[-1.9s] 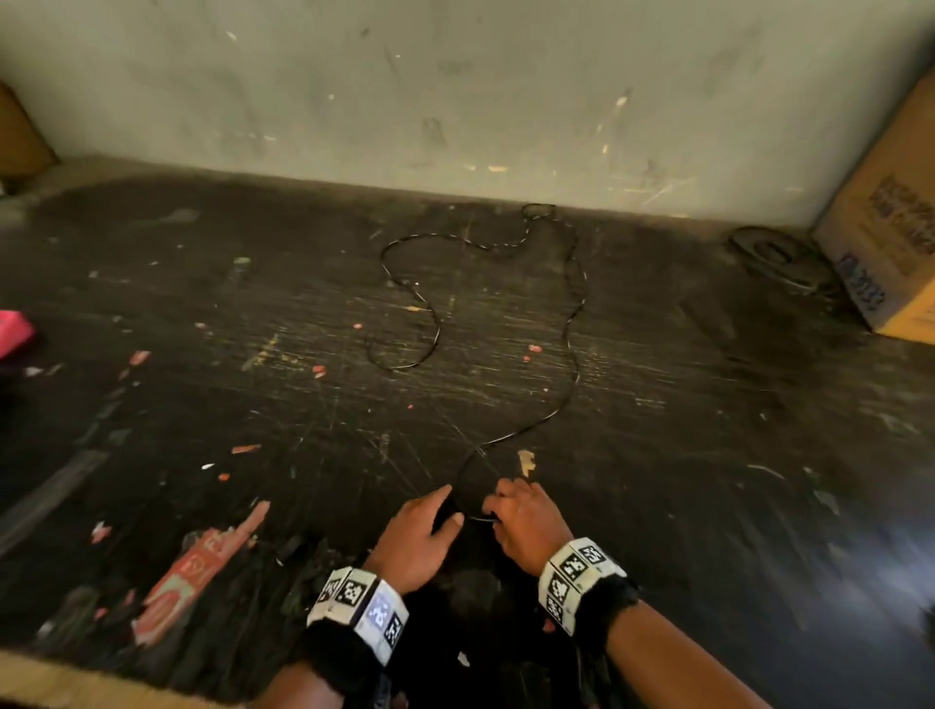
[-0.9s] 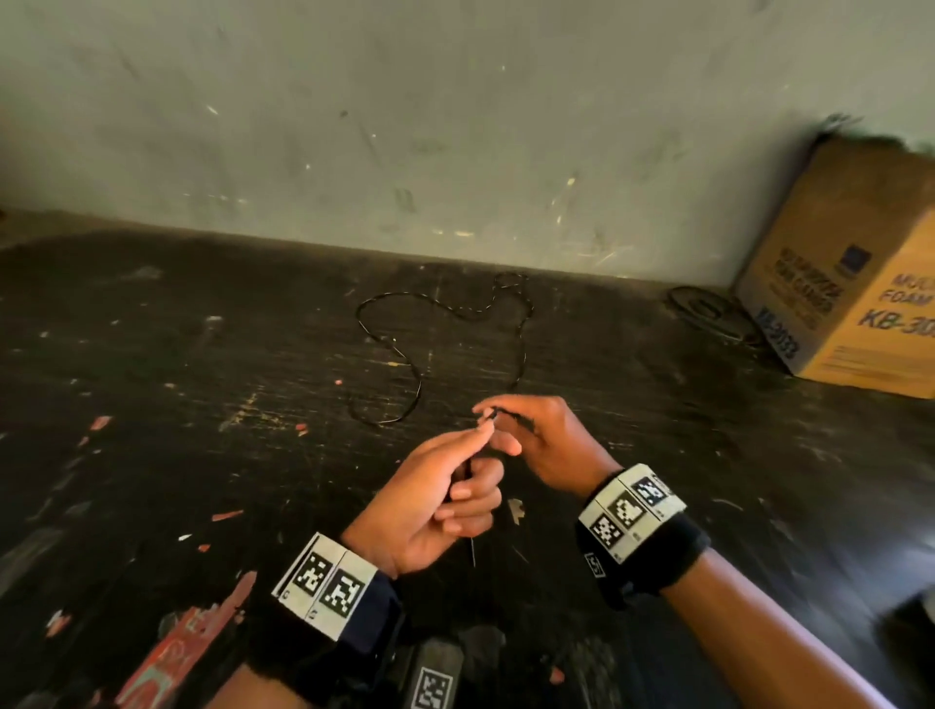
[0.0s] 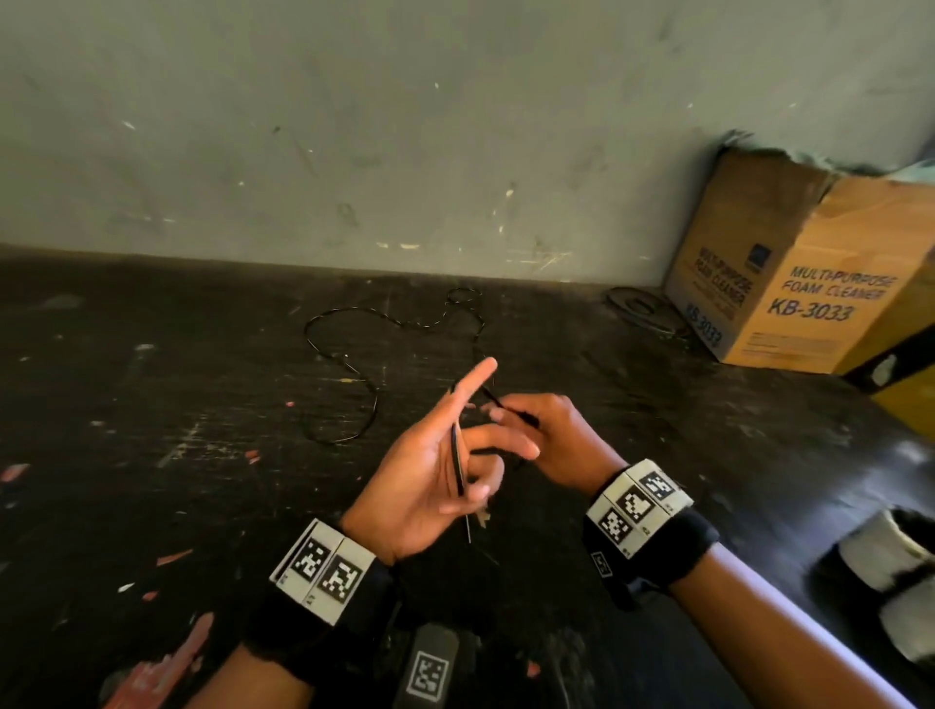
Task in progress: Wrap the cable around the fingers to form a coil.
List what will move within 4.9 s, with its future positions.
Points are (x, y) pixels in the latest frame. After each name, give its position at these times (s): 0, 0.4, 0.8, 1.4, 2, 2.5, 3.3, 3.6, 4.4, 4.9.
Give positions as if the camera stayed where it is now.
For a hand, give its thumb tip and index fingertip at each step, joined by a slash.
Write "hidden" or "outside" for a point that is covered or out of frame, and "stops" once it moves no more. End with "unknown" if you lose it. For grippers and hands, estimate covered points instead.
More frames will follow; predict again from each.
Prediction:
black cable: (446, 351) (420, 368) (445, 378) (443, 428) (449, 451) (451, 437) (455, 463) (433, 414) (450, 446) (455, 400)
left hand: (465, 389)/(499, 360) (434, 372)/(441, 337) (481, 432)/(502, 414) (469, 370)/(504, 330) (480, 410)/(516, 404) (434, 353)/(520, 349) (471, 394)/(540, 407) (452, 338)/(468, 303) (453, 364)/(529, 360) (494, 385)/(491, 341)
right hand: (495, 416)/(490, 432) (455, 511)/(458, 523) (484, 465)/(485, 471) (509, 399)/(503, 425) (472, 472)/(471, 482) (510, 414)/(509, 430) (518, 344)/(518, 349) (469, 467)/(449, 476) (499, 379)/(522, 409) (469, 488)/(489, 512)

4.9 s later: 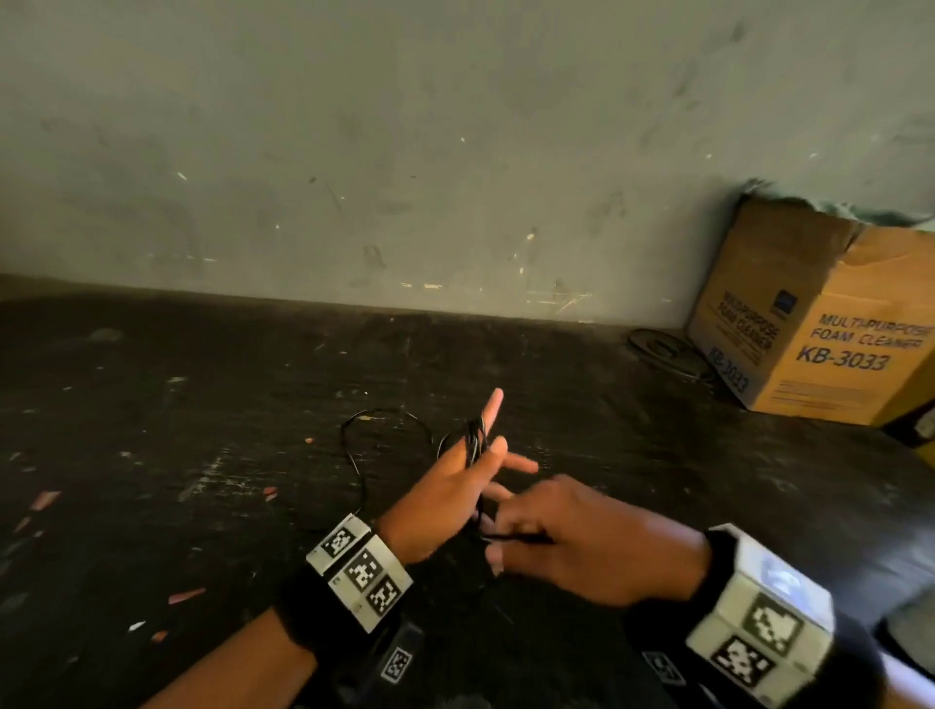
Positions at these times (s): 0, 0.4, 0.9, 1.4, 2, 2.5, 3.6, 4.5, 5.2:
black cable: (472, 446) (506, 498) (489, 435) (522, 497) (515, 452) (523, 460) (485, 422) (491, 431) (464, 385)
left hand: (510, 438)/(508, 392) (545, 486)/(594, 474) (528, 421)/(520, 374) (574, 505)/(609, 446) (554, 447)/(559, 418) (569, 444)/(589, 381) (525, 377)/(543, 309) (530, 415)/(570, 369) (456, 352)/(458, 413)
right hand: (482, 547)/(502, 574) (555, 415)/(573, 427) (506, 540)/(513, 555) (568, 408)/(599, 426) (531, 502)/(540, 516) (580, 413)/(596, 442) (534, 438)/(519, 452) (542, 380)/(525, 388) (488, 399)/(462, 424)

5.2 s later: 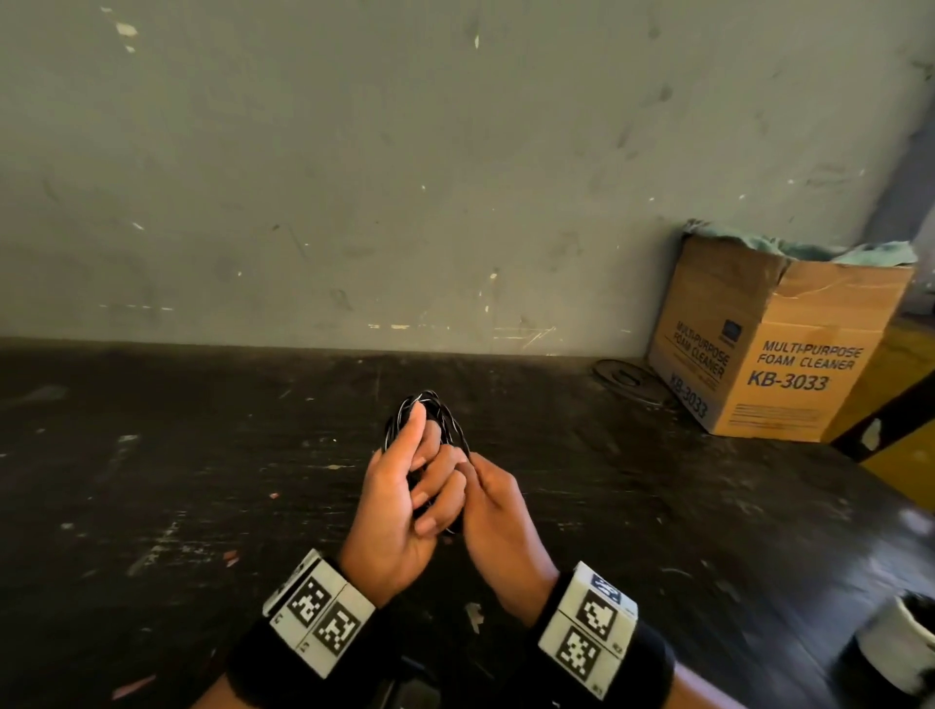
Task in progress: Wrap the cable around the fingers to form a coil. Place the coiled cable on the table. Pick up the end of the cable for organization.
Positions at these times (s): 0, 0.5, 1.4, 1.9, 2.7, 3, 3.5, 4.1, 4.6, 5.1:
black cable: (428, 439) (418, 469) outside outside outside (363, 706) (392, 670) (393, 617) (391, 588) (397, 611)
black velcro strap: hidden hidden hidden outside (348, 656) (377, 617) (424, 581) (459, 504) (413, 573) (415, 556)
left hand: (418, 407)/(422, 469) (409, 451)/(416, 472) outside outside (335, 677)/outside (373, 611)/(370, 643) (407, 579)/(403, 616) (392, 520)/(390, 577) (377, 501)/(384, 520) (405, 523)/(421, 549)
right hand: (453, 450)/(428, 477) (448, 448)/(426, 464) outside outside (364, 634)/(352, 651) (398, 626)/(387, 598) (424, 585)/(419, 580) (453, 523)/(449, 495) (401, 595)/(404, 584) (409, 585)/(405, 578)

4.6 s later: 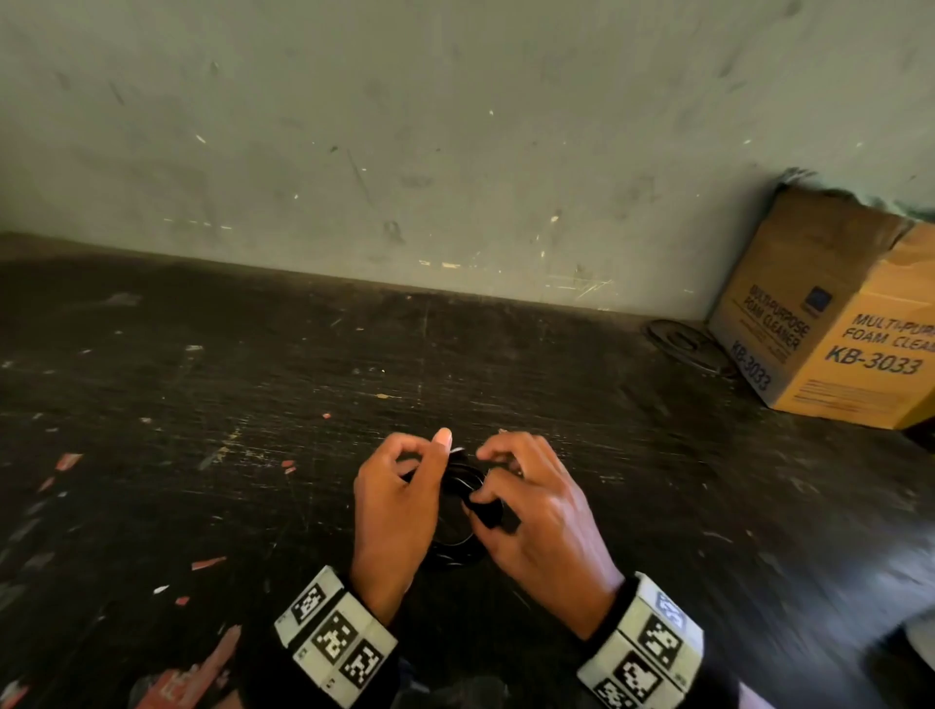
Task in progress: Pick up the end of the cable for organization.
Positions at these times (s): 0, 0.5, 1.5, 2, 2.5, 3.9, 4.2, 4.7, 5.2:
black cable: (456, 512) (461, 533) (474, 527) (385, 556) outside (445, 563) (446, 567) (463, 559) (463, 591)
black velcro strap: (479, 500) (480, 485) (499, 470) (430, 524) outside (497, 587) (497, 599) (502, 610) (487, 660)
black velcro strap: hidden hidden hidden hidden outside (518, 500) (493, 541) (499, 517) (469, 519)
left hand: (446, 428)/(451, 447) (472, 452)/(488, 479) (489, 452)/(493, 474) (360, 512)/(372, 530) (98, 677)/(125, 689) (444, 468)/(448, 504) (465, 465)/(469, 504) (439, 489)/(447, 516) (464, 500)/(463, 518)
right hand: (467, 519)/(470, 510) (474, 511)/(469, 504) (490, 480)/(506, 461) (432, 528)/(440, 495) outside (492, 518)/(493, 506) (469, 550)/(474, 541) (481, 524)/(484, 524) (473, 559)/(467, 556)

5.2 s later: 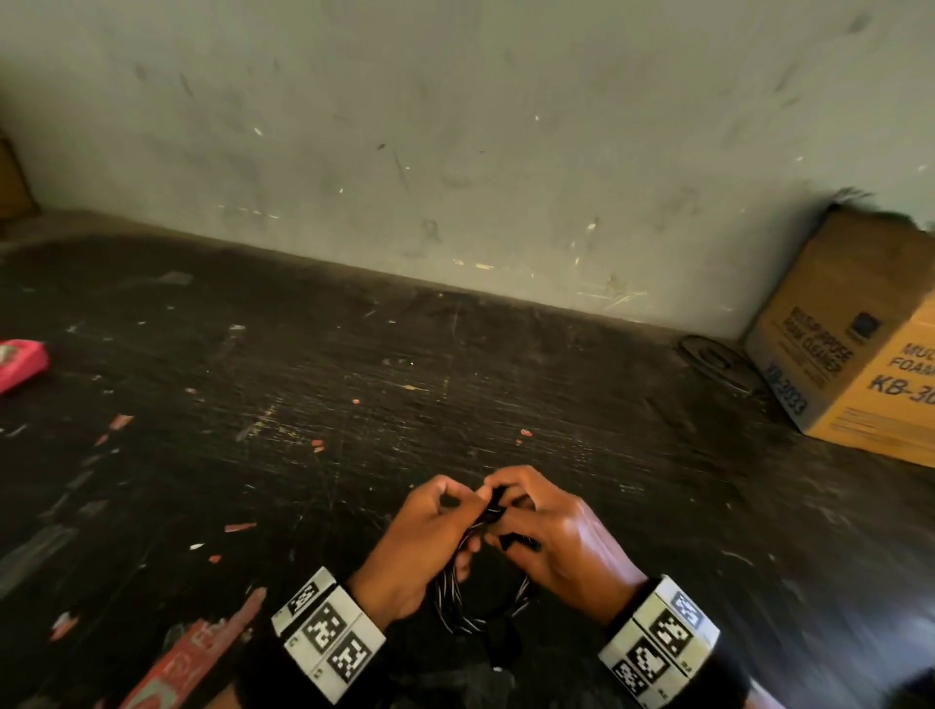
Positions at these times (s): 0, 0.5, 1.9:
black cable: (482, 573) (491, 578) (502, 593)
black velcro strap: (501, 640) (516, 639) (460, 579)
black velcro strap: (492, 506) (493, 508) (548, 596)
left hand: (489, 487)/(486, 504) (493, 499)/(502, 519) (460, 589)/(464, 572)
right hand: (494, 543)/(488, 540) (515, 548)/(494, 532) (552, 597)/(558, 587)

